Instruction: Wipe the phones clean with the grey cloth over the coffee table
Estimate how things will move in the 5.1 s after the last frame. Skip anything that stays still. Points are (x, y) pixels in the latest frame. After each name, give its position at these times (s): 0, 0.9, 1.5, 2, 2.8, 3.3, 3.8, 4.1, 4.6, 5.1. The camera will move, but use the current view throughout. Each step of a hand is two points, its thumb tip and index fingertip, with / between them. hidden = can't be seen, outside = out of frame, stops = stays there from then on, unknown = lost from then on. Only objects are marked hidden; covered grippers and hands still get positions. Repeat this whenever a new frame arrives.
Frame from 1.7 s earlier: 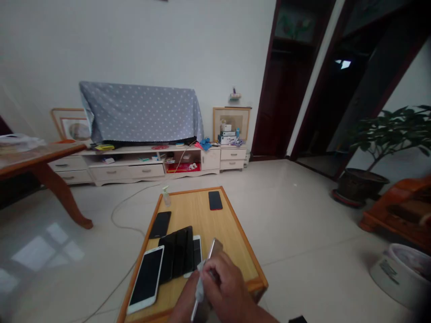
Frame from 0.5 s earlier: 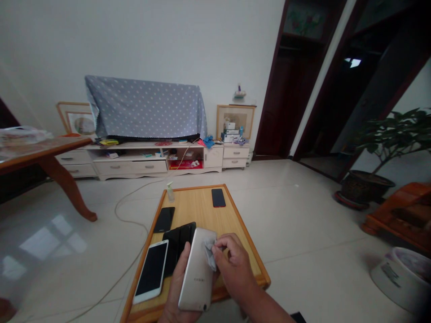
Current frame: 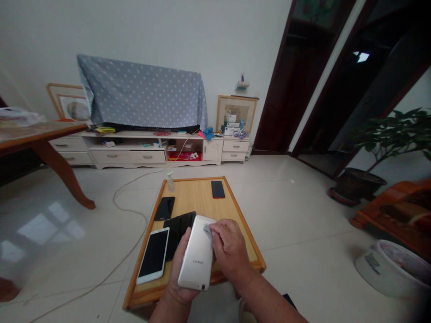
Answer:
silver-gold smartphone: (198, 253) (188, 262) (187, 262) (179, 267) (176, 276) (174, 272) (180, 266) (171, 264) (168, 260) (172, 259)
grey cleaning cloth: (209, 232) (188, 267) (175, 294) (162, 294) (174, 239) (180, 240) (188, 233) (175, 269) (166, 284) (176, 262)
left hand: (196, 233)/(207, 230) (188, 239)/(211, 232) (187, 239)/(210, 233) (180, 242)/(205, 236) (175, 246)/(195, 232) (172, 244)/(194, 233) (176, 245)/(194, 233) (165, 243)/(191, 226) (162, 240)/(184, 221) (165, 238)/(191, 222)
right hand: (217, 234)/(210, 229) (190, 307)/(188, 270) outside/(173, 304) outside/(160, 310) (171, 294)/(170, 248) (177, 285)/(179, 242) (187, 267)/(188, 232) (172, 310)/(175, 273) (176, 311)/(167, 283) (190, 261)/(180, 256)

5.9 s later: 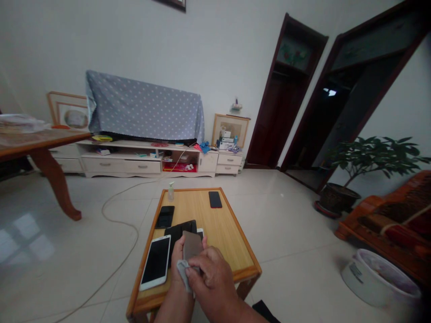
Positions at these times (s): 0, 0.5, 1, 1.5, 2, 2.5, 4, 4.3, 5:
silver-gold smartphone: (192, 252) (192, 252) (193, 252) (196, 252) (194, 254) (193, 251) (198, 245) (199, 252) (203, 251)
grey cleaning cloth: (183, 273) (188, 269) (193, 269) (192, 278) (194, 284) (199, 279) (204, 267) (206, 285) (207, 270)
right hand: (194, 271)/(189, 269) (198, 268)/(193, 266) (202, 269)/(198, 268) (200, 269)/(199, 269) (200, 276)/(202, 275) (200, 268)/(204, 269) (204, 252)/(208, 259) (207, 266)/(210, 274) (210, 253)/(212, 262)

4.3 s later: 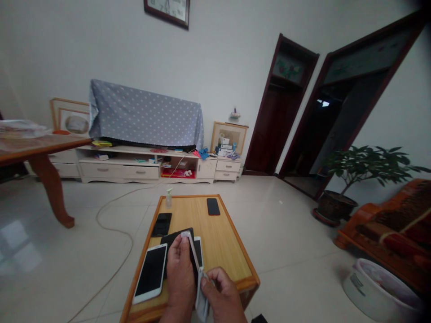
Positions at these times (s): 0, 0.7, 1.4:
silver-gold smartphone: (196, 261) (200, 261) outside
grey cleaning cloth: (201, 296) (203, 280) hidden
left hand: (186, 237)/(186, 235) (193, 246)/(193, 239) outside
right hand: (203, 276)/(206, 285) (207, 262)/(209, 271) outside

